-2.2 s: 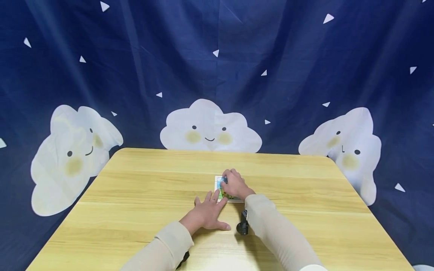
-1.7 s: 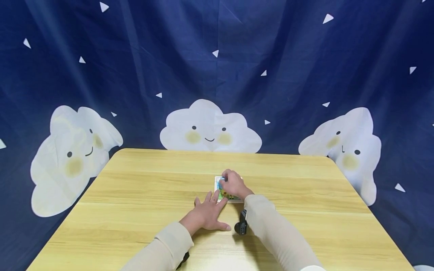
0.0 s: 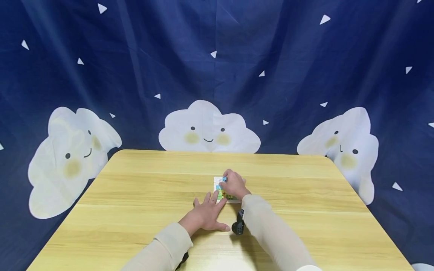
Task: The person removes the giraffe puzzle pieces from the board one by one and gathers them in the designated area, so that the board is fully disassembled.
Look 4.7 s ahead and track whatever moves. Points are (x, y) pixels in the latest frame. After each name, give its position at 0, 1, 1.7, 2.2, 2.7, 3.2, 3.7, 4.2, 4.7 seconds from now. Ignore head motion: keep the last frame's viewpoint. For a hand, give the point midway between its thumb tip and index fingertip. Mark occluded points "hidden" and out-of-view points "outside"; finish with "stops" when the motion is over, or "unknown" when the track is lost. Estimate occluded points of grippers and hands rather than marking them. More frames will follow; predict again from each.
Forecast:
blue sky puzzle piece with cloud: (224, 179) (248, 180) (263, 183) stops
right hand: (220, 182) (244, 183) (261, 184) (260, 183) (243, 180) (227, 181) (221, 184) stops

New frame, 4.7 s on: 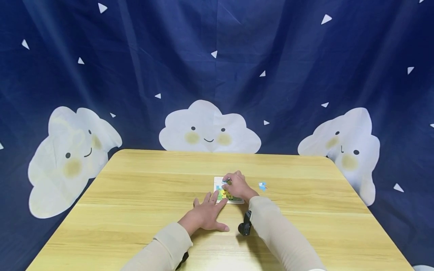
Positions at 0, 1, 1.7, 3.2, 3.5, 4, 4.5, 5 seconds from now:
giraffe head puzzle piece: (227, 182) (227, 181) (227, 181) (249, 178) (260, 178) (274, 181) (276, 184) (276, 185)
right hand: (221, 185) (223, 181) (224, 182) (245, 177) (257, 178) (270, 182) (272, 185) (273, 185)

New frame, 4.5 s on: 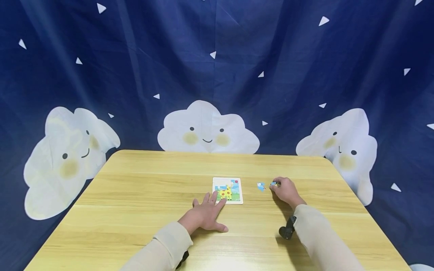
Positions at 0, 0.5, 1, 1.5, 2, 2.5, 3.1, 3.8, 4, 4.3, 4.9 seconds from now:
right hand: (271, 185) (271, 185) (269, 182) (257, 180) (242, 183) (232, 186) (230, 187) (230, 188) (230, 187) (231, 183) (235, 180)

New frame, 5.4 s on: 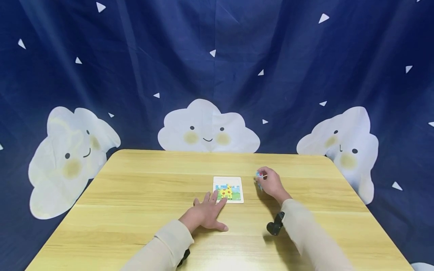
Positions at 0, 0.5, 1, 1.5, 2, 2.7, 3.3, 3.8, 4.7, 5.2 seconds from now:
blue puzzle piece with red mark: (260, 175) (277, 177) (288, 182) (290, 184) stops
right hand: (257, 175) (276, 177) (287, 182) (288, 184) (287, 184) (269, 178) (246, 179) (230, 182) (221, 190) (220, 190)

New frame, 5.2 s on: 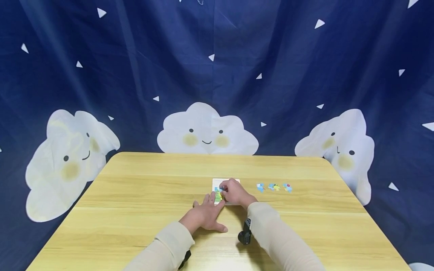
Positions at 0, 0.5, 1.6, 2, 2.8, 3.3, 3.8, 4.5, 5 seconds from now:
blue and green puzzle piece: (218, 190) (218, 190) (218, 189) (219, 188) (226, 185) (238, 189) (247, 192) (257, 197) (263, 198)
right hand: (219, 191) (220, 191) (219, 191) (219, 189) (226, 186) (237, 188) (246, 193) (259, 197) (265, 198)

